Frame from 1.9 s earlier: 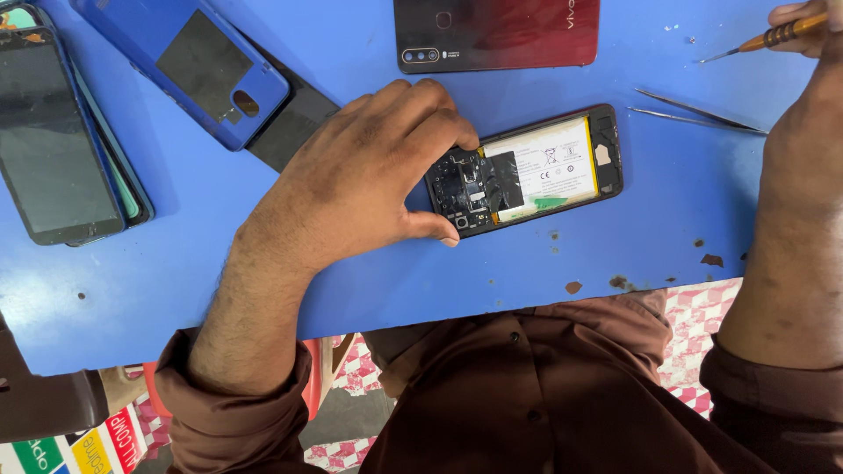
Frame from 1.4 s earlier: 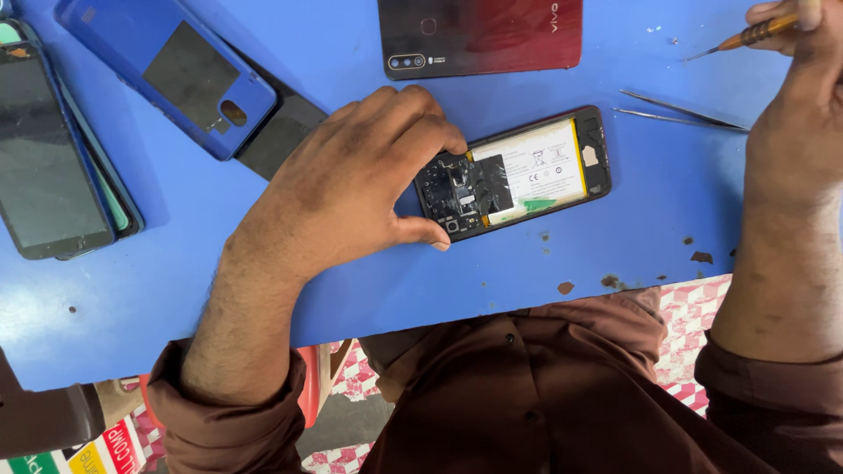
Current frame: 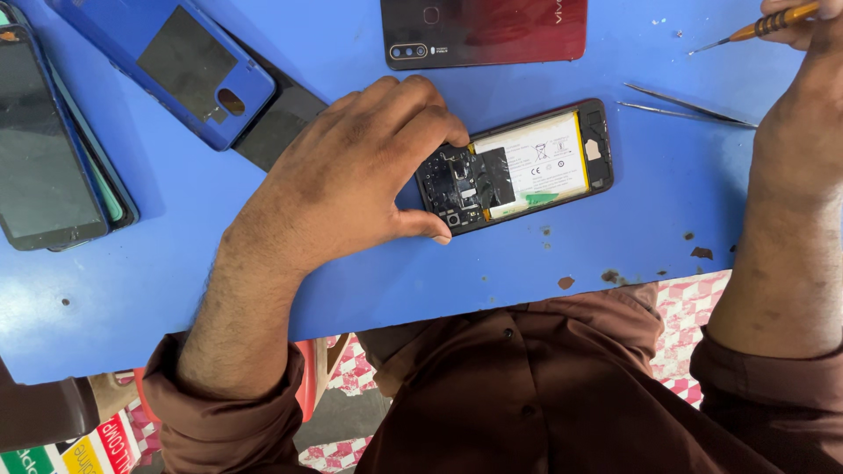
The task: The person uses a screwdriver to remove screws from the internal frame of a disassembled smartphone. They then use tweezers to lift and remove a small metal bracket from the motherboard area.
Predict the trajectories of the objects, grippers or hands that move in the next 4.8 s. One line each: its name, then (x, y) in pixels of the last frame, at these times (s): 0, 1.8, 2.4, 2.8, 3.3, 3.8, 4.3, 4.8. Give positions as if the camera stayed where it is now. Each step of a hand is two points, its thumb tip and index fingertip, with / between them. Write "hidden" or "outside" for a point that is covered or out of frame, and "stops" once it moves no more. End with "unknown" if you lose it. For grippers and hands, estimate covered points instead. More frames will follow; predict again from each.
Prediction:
orange precision screwdriver: (769, 24) (782, 21) (764, 38) (766, 36) (838, 25) outside outside outside
left hand: (445, 245)/(455, 140) (468, 164)/(436, 132) (460, 153)/(426, 129) (461, 149)/(427, 124) (509, 159)/(506, 130) (729, 50)/(729, 49) (722, 54)/(709, 61) (727, 72)/(715, 63)
right hand: (829, 46)/(798, 23) outside/(783, 38) outside/(784, 28) (842, 37)/(802, 19) outside outside outside outside

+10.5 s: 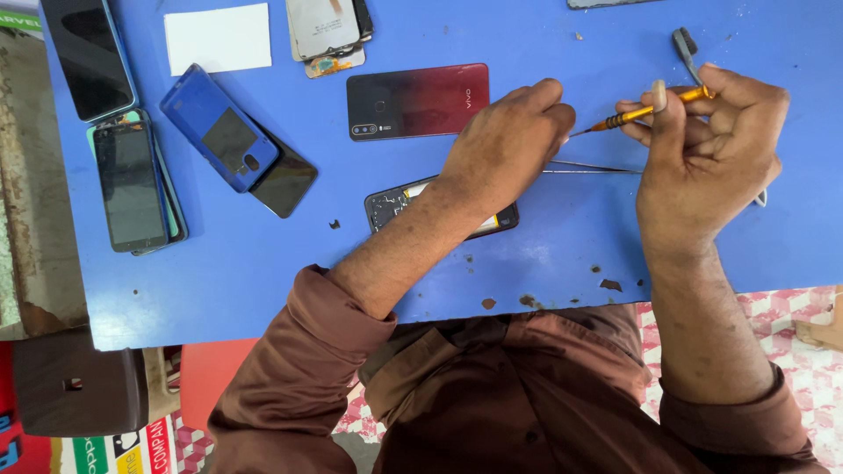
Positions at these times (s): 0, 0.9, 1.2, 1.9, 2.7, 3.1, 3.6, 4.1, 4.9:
orange precision screwdriver: (643, 113) (641, 111) (640, 110) (639, 109) (641, 106) (636, 102) stops
left hand: (556, 137)/(549, 137) (557, 127)/(552, 126) (562, 126)/(552, 127) (561, 125)/(549, 127) (557, 122)/(556, 116) (545, 115)/(545, 109) (544, 113)/(542, 113) (544, 113)/(542, 112) (482, 153)/(471, 139)

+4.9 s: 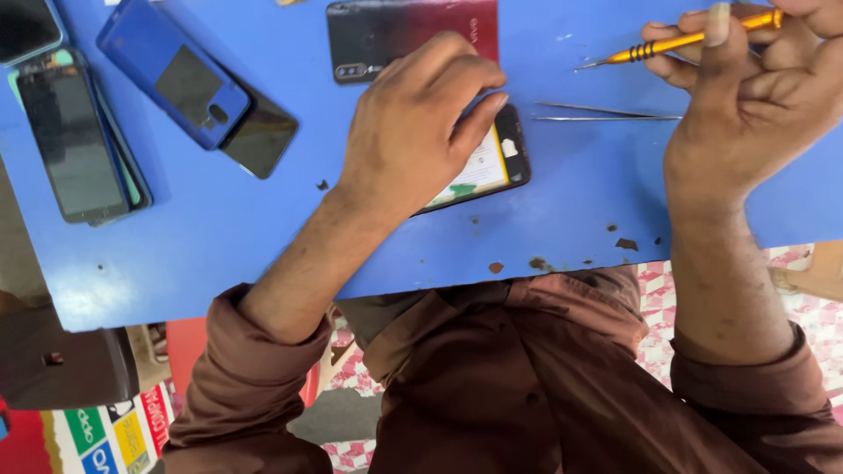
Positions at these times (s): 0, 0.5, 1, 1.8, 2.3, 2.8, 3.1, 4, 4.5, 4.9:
orange precision screwdriver: (682, 41) (629, 95) (687, 86) (699, 90) (721, 58) (669, 89) (594, 126) (409, 97) (329, 142) (324, 122)
opened smartphone with exposed battery: (472, 169) (472, 169) (450, 166) (452, 164) (450, 162) (458, 161) (481, 170) stops
metal tweezers: (610, 113) (610, 113) (610, 113) (656, 79) (675, 62) (668, 51) stops
left hand: (502, 102)/(491, 85) (387, 185)/(357, 135) (383, 234)/(357, 144) (386, 224)/(359, 138) (386, 224)/(361, 139) (390, 228)/(363, 143) (392, 237)/(353, 146) (390, 145)/(371, 125) (306, 111)/(315, 120) (295, 92)/(305, 100)
right hand: (723, 27)/(758, 11) (708, 106)/(674, 94) (631, 112)/(660, 68) (666, 96)/(681, 78) (694, 84)/(704, 49) (705, 98)/(715, 86) (606, 138)/(621, 120) (475, 136)/(479, 114) (667, 106)/(667, 88) (610, 123)/(603, 108)

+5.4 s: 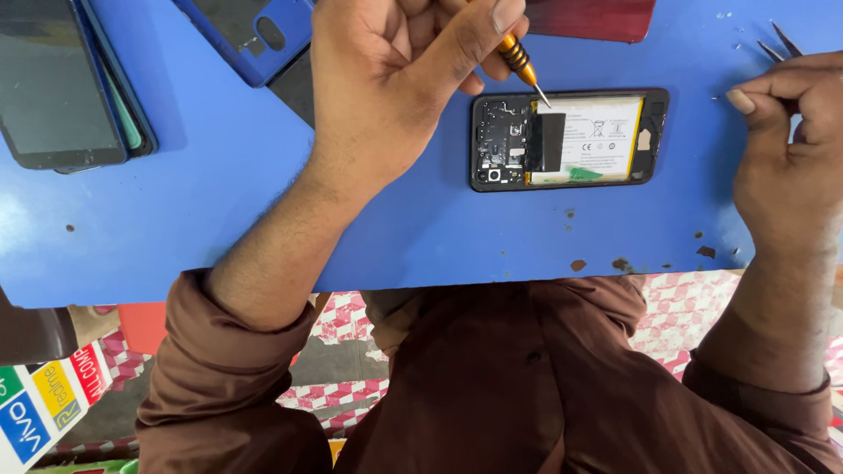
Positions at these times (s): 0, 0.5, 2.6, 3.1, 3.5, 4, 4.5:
orange precision screwdriver: (514, 55) (514, 50) hidden (585, 76) (595, 134) (558, 130) (559, 140)
right hand: (730, 124)/(733, 115) (738, 116)/(741, 123) (513, 163)/(509, 164) (559, 149)/(573, 154) (566, 141)/(552, 142) (551, 151)/(546, 146) (560, 155)/(557, 140)

